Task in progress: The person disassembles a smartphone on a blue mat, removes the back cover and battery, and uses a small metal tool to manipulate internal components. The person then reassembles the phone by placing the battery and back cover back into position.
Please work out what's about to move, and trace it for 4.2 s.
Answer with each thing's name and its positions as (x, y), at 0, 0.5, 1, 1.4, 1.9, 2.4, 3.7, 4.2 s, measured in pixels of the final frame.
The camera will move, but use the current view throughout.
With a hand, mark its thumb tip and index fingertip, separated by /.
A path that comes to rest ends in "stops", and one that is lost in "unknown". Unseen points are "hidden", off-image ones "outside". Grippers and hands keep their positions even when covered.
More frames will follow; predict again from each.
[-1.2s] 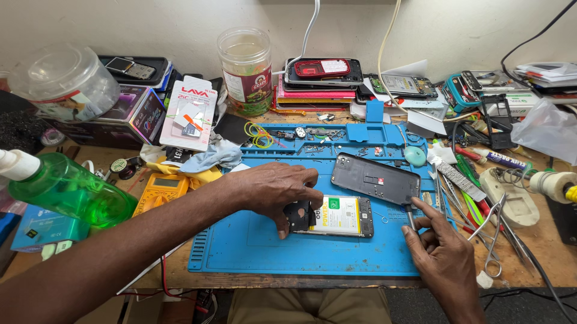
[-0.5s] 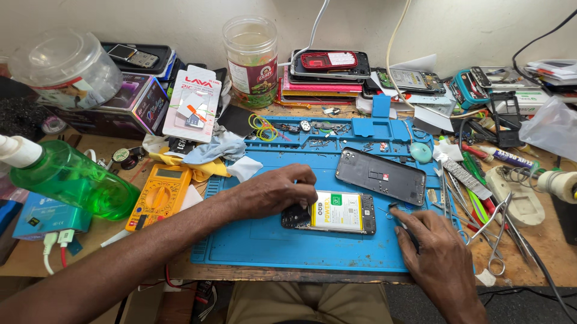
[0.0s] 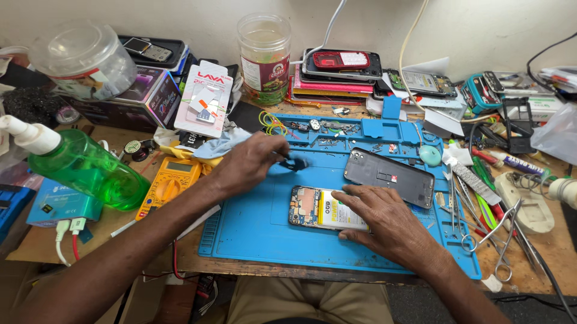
opened smartphone with yellow-white battery: (332, 210) (333, 206) (336, 206) (324, 185) (324, 182) (323, 181) (328, 183) (324, 187)
black plastic motherboard cover: (293, 163) (270, 175) (263, 180) stops
left hand: (279, 158)/(284, 150) (278, 192)/(275, 160) (273, 198)/(249, 160) (287, 154)/(345, 159) (287, 150)/(339, 156) (286, 149)/(340, 156) (296, 152)/(349, 163) (295, 156)/(334, 164)
right hand: (341, 237)/(334, 191) (340, 245)/(335, 180) (337, 213)/(335, 180) (337, 182)/(334, 164) (347, 164)/(332, 133) (338, 163)/(326, 126) (340, 166)/(344, 139) (340, 163)/(344, 146)

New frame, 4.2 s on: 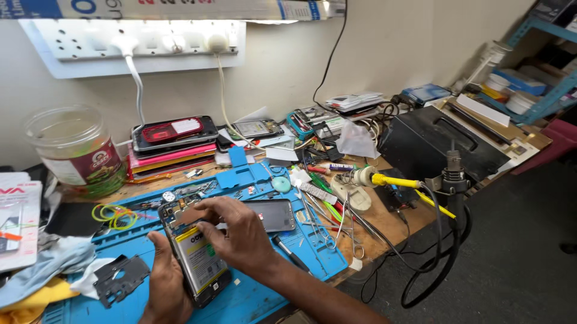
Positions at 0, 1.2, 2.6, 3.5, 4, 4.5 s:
opened smartphone with yellow-white battery: (195, 252) (193, 242) (211, 259) (229, 210) (200, 222) (203, 222)
flat metal tool with wrapped handle: (318, 193) (317, 168) (265, 214) (310, 205) (262, 207) (259, 208)
left hand: (153, 234)/(202, 222) (133, 231)/(209, 216) (184, 234)/(231, 229) (193, 187)/(238, 184) (151, 213)/(210, 198) (157, 210)/(215, 195)
right hand: (199, 224)/(197, 207) (319, 183)/(326, 167) (252, 222)/(256, 209) (287, 213)/(287, 203) (240, 219)/(243, 210) (235, 216)/(237, 206)

